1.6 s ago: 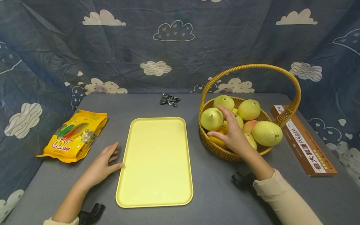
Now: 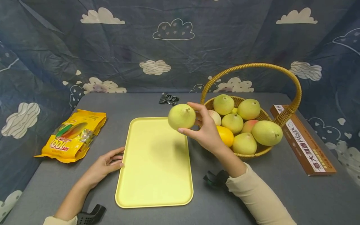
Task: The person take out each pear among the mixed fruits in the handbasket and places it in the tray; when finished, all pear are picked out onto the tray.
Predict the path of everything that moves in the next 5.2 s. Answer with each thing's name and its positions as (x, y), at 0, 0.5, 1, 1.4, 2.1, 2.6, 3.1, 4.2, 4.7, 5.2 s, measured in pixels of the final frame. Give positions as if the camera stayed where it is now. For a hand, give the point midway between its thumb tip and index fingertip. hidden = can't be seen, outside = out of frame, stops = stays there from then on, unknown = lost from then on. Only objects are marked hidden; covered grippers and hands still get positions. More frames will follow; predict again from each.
pale green pear: (182, 117) (157, 122) (151, 123) stops
pale green pear: (267, 133) (267, 133) (267, 133) (267, 133) (267, 133) (267, 133) (267, 133) (267, 133) (271, 133) (249, 139)
right hand: (189, 116) (162, 119) (155, 120) (154, 118) (180, 125) (246, 124) (271, 128) (271, 135) (275, 133) (254, 138)

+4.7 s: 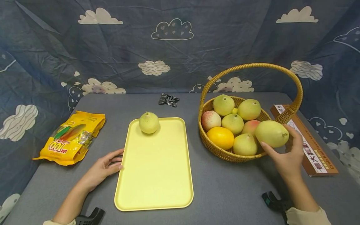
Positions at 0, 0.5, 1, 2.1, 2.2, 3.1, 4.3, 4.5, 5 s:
pale green pear: (272, 134) (250, 140) (188, 132) (169, 123) stops
right hand: (276, 134) (255, 139) (194, 130) (174, 119) (174, 119) (194, 123) (226, 95) (226, 95) (224, 99)

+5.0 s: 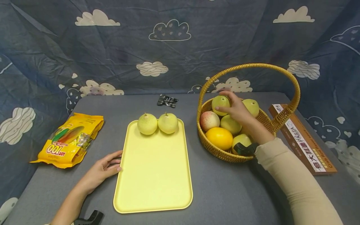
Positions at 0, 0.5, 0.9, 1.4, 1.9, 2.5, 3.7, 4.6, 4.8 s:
pale green pear: (222, 105) (221, 105) (222, 104) (228, 111) (198, 128) (156, 138) (148, 145) stops
right hand: (222, 100) (223, 101) (224, 100) (229, 106) (200, 125) (157, 134) (149, 142) (210, 118) (228, 110)

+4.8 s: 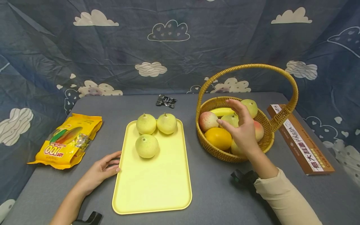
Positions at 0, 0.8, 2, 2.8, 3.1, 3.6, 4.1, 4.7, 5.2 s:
pale green pear: (246, 109) (246, 109) (246, 110) (237, 119) (204, 131) (177, 149) (172, 146) stops
right hand: (227, 111) (251, 103) (251, 105) (240, 114) (207, 128) (179, 145) (174, 143) (172, 142) (206, 129)

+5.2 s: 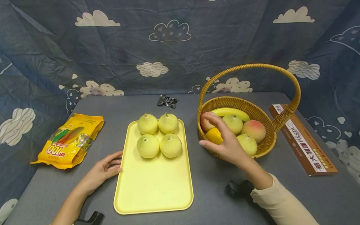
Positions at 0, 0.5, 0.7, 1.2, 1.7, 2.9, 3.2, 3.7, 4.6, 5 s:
pale green pear: (232, 124) (232, 124) (232, 124) (232, 124) (232, 125) (234, 122) (238, 118) (221, 133) (157, 180) (147, 181)
right hand: (207, 129) (237, 115) (239, 115) (239, 116) (236, 118) (237, 118) (242, 115) (223, 129) (158, 178) (149, 179)

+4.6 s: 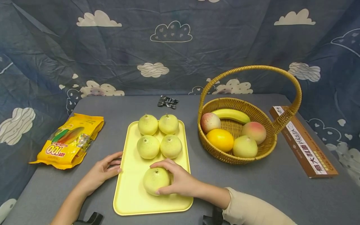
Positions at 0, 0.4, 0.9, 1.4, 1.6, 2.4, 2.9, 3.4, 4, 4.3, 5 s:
pale green pear: (157, 181) (147, 182) stops
pale green pear: (245, 147) (245, 147) (245, 147) (245, 147) (245, 147) (245, 147) (245, 147) (245, 147) (246, 146) (245, 139) (191, 171)
right hand: (158, 179) (149, 180) (147, 179) (174, 166) (203, 154) (247, 138) (247, 139) (245, 143) (247, 142) (247, 138) (195, 168)

